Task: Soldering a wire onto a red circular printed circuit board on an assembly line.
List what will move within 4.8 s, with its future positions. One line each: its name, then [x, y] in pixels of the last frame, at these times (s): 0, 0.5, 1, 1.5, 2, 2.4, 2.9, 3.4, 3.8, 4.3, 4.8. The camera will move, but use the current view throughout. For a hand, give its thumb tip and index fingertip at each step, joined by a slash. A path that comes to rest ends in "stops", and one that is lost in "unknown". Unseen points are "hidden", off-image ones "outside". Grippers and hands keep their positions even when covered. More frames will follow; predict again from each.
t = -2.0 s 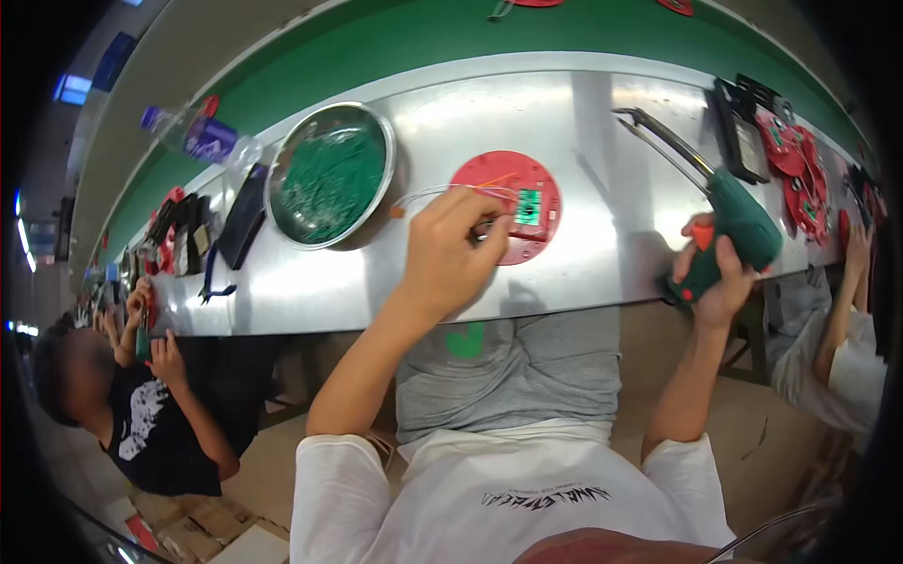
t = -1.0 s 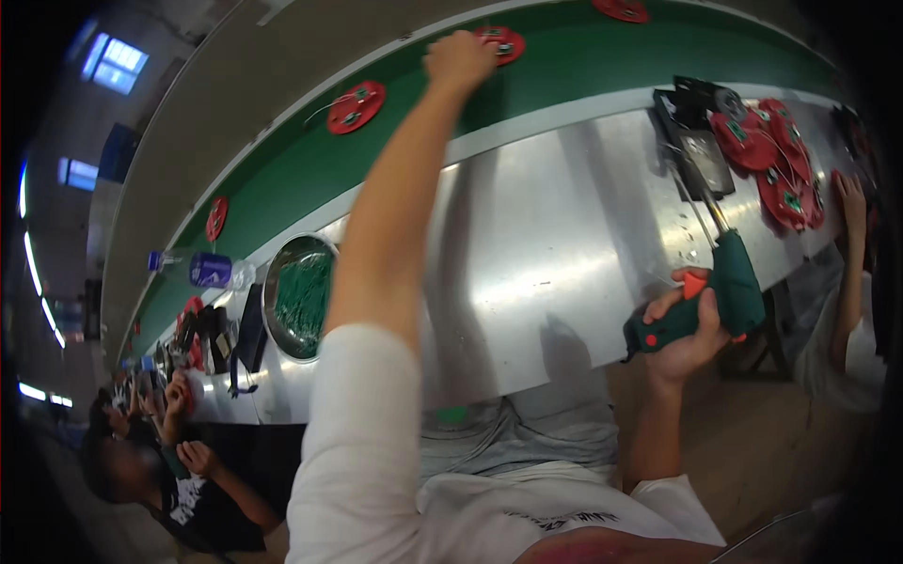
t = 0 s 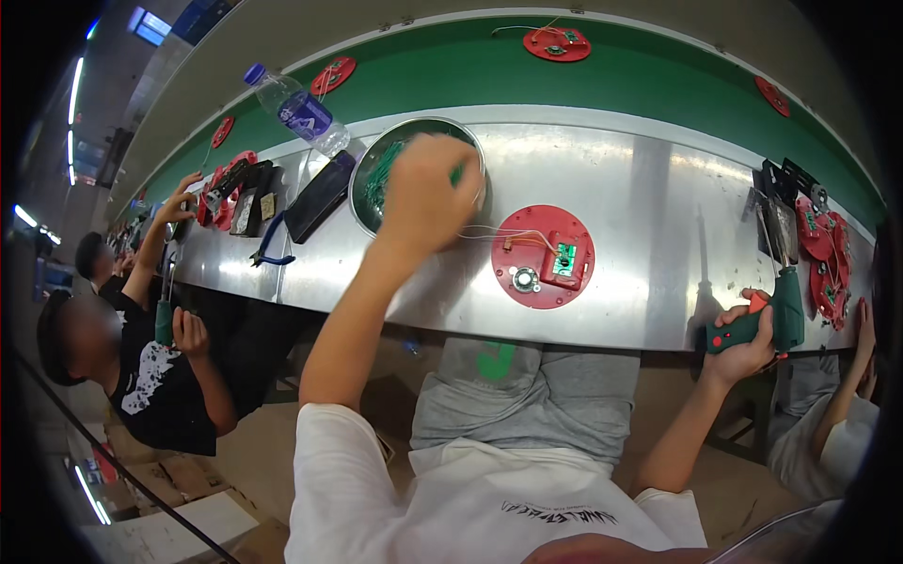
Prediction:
green soldering gun: [783, 310] [781, 298] [780, 298] [778, 300] [738, 330] [665, 362] [677, 350] [689, 340] [701, 350] [680, 362] [695, 345]
short green wire: hidden hidden hidden [420, 144] [514, 211] [545, 257] stops
left hand: [474, 170]/[473, 163] [420, 101]/[420, 99] [422, 164]/[423, 158] [428, 146]/[429, 139] [505, 216]/[505, 208] [534, 263]/[535, 255] [534, 262]/[536, 258] [535, 263]/[535, 259] [536, 263]/[538, 257] stops
right hand: [768, 310]/[754, 292] [767, 296]/[756, 280] [764, 297]/[754, 281] [763, 299]/[754, 282] [714, 347]/[718, 298] [633, 383]/[643, 360] [641, 377]/[650, 352] [660, 366]/[665, 332] [675, 377]/[672, 332] [648, 385]/[658, 345] [669, 374]/[668, 334]

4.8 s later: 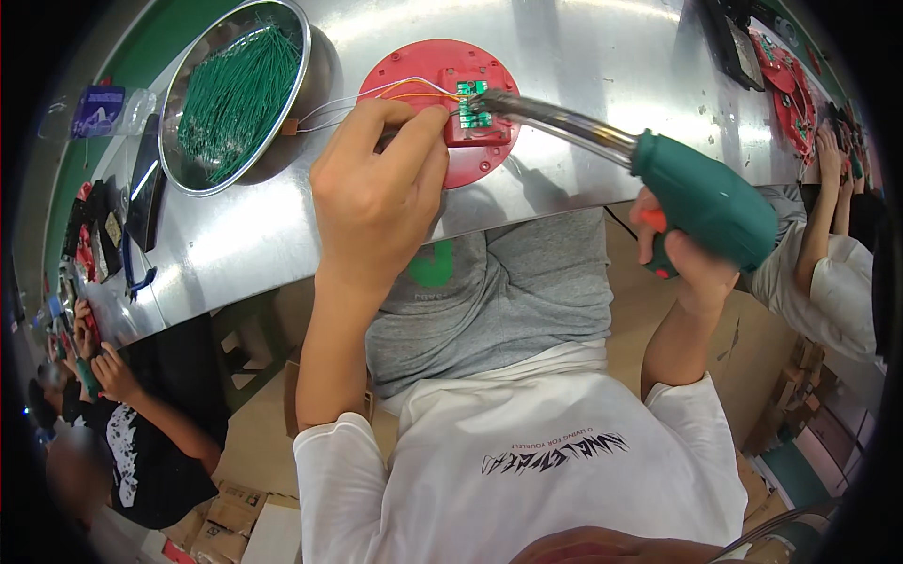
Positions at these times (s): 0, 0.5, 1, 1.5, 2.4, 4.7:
green soldering gun: [700, 197] [735, 170] [742, 107] [761, 128] [765, 129] [758, 109]
red round circuit board assembly: [440, 113] [454, 91] [622, 98] hidden hidden hidden
red round circuit board assembly: outside outside outside outside [494, 62] [447, 99]
left hand: [433, 134]/[439, 111] [435, 121]/[443, 100] [436, 175]/[457, 75] outside [477, 29]/[471, 18] [179, 62]/[188, 52]
right hand: [675, 242]/[654, 183] [698, 202]/[682, 146] [733, 113]/[704, 93] [749, 126]/[725, 104] [751, 126]/[723, 104] [744, 113]/[714, 91]

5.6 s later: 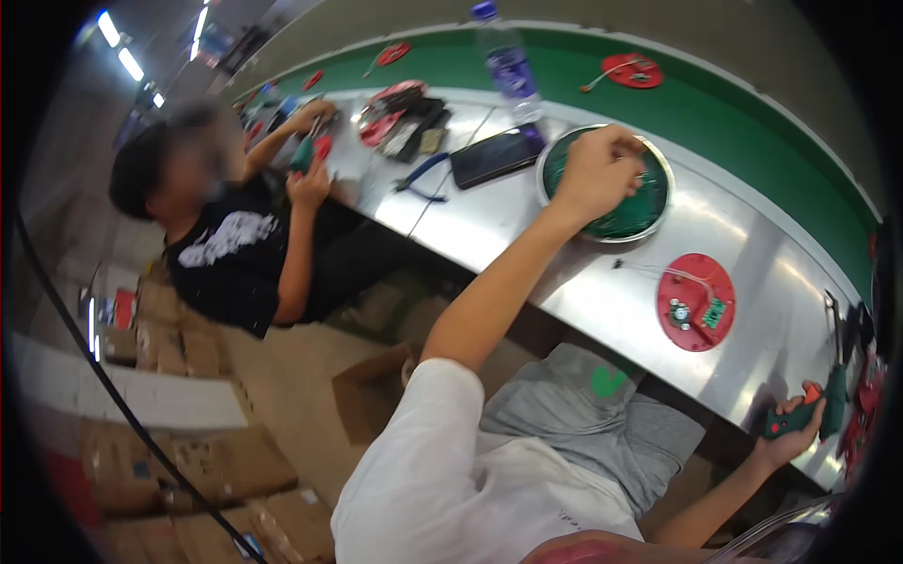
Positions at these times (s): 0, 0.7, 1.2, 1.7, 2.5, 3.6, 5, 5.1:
green soldering gun: [831, 399] [831, 403] [756, 440] [756, 429] [787, 430] [753, 442] [816, 405] [828, 406]
short green wire: hidden [630, 164] [698, 302] [697, 301] [699, 300] [697, 306] hidden hidden
left hand: [633, 162]/[637, 150] [624, 162]/[625, 157] [686, 302]/[691, 296] [687, 297]/[691, 292] [687, 301]/[691, 295] [683, 307]/[691, 301] [695, 311]/[720, 283] [691, 317]/[729, 281]
right hand: [821, 401]/[812, 382] [823, 410]/[812, 385] [730, 446]/[749, 411] [724, 438]/[742, 413] [761, 442]/[768, 409] [724, 448]/[743, 414] [793, 412]/[800, 382] [813, 404]/[819, 381]

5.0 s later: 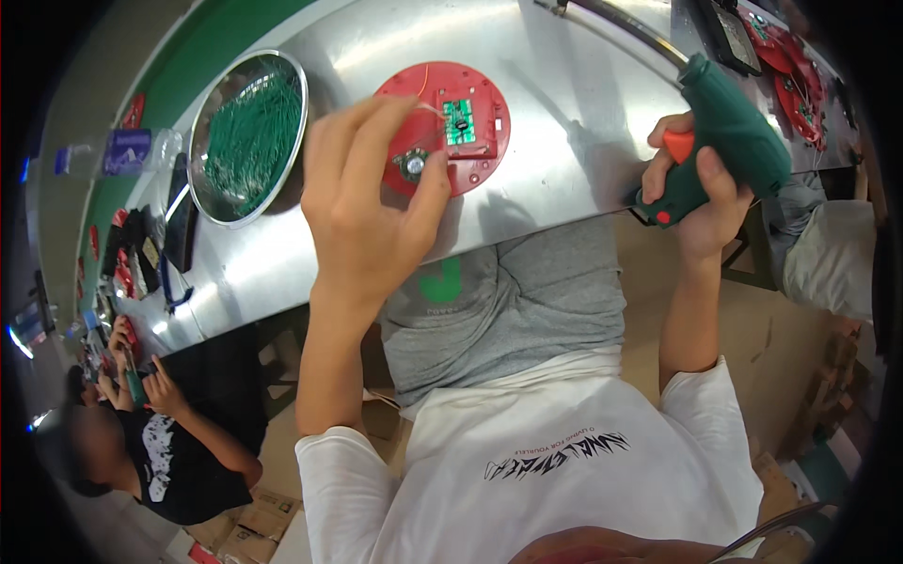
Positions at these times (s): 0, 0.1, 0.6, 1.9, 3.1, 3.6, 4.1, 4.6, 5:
green soldering gun: [731, 124] [749, 112] [756, 147] [754, 112] [750, 107] [749, 104] [748, 101] [745, 101] [741, 109]
red round circuit board assembly: [439, 130] [445, 130] outside hidden hidden hidden hidden hidden hidden
short green wire: hidden hidden hidden hidden hidden hidden hidden [236, 70] [304, 91]
left hand: [438, 157]/[426, 102] [447, 162]/[450, 81] outside [277, 97]/[271, 89] [222, 70]/[224, 61] [270, 88]/[280, 80] [278, 91]/[283, 86] [221, 77]/[225, 70] [286, 96]/[300, 81]
right hand: [702, 154]/[681, 108] [724, 123]/[707, 88] [732, 144]/[721, 123] [733, 112]/[712, 99] [729, 107]/[705, 96] [730, 106]/[704, 95] [728, 103]/[705, 95] [728, 103]/[704, 95] [722, 128]/[701, 96]

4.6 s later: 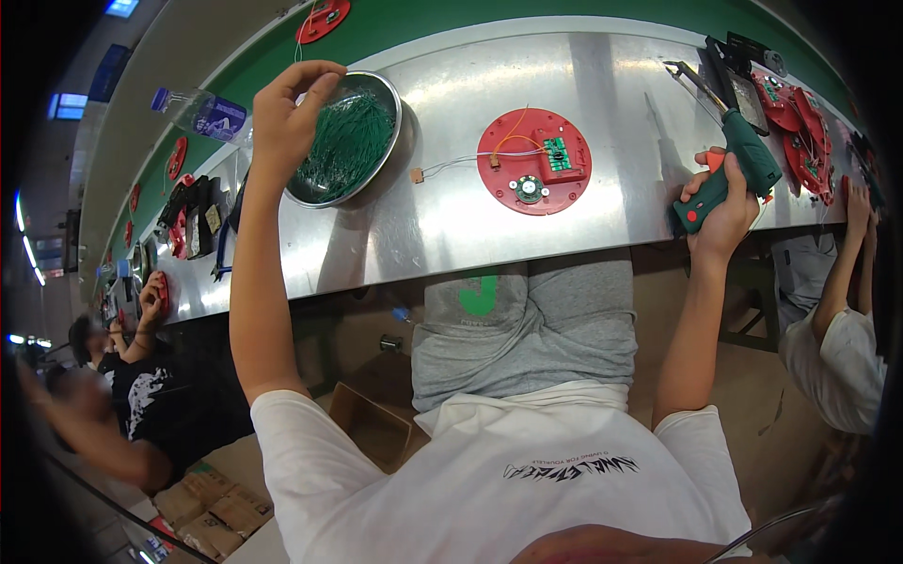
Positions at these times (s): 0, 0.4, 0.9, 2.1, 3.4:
green soldering gun: [748, 154] [740, 158] [692, 236] [721, 218] [696, 217]
short green wire: [346, 73] [410, 103] [536, 153] [543, 154] [539, 160]
left hand: [333, 75]/[336, 71] [397, 103]/[407, 95] [525, 160]/[520, 157] [535, 159]/[534, 153] [527, 176]/[533, 162]
right hand: [732, 155]/[715, 151] [723, 175]/[708, 150] [668, 264]/[665, 241] [701, 243]/[689, 214] [681, 246]/[672, 223]

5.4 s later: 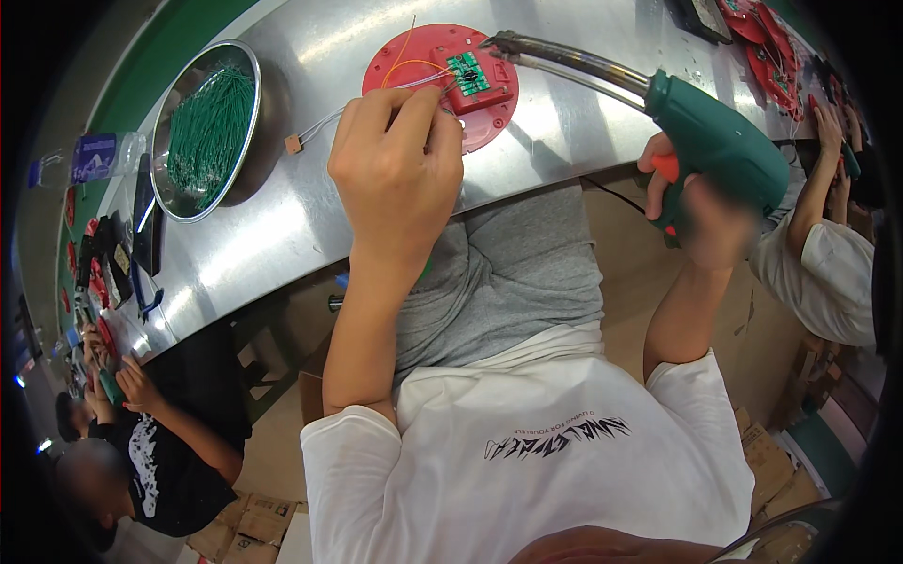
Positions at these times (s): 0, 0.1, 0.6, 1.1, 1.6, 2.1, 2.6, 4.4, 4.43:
green soldering gun: [717, 141] [721, 136] [729, 105] [733, 65] [742, 93] [740, 115] [733, 103] [732, 71] [732, 71]
red round circuit board assembly: [440, 89] [440, 89] [440, 89] [440, 88] [428, 56] outside hidden hidden hidden
red round circuit board assembly: [93, 121] [93, 121] [93, 121] [93, 121] [93, 121] [93, 121] outside [424, 94] [424, 94]
left hand: [433, 110]/[439, 92] [433, 112]/[439, 93] [436, 111]/[440, 91] [427, 113]/[431, 94] [417, 84]/outside outside unknown
right hand: [688, 178]/[666, 136] [695, 172]/[672, 129] [711, 134]/[686, 82] [724, 79]/[683, 57] [726, 98]/[701, 75] [720, 107]/[701, 85] [718, 100]/[696, 79] [713, 73]/[692, 64] [712, 73]/[691, 63]

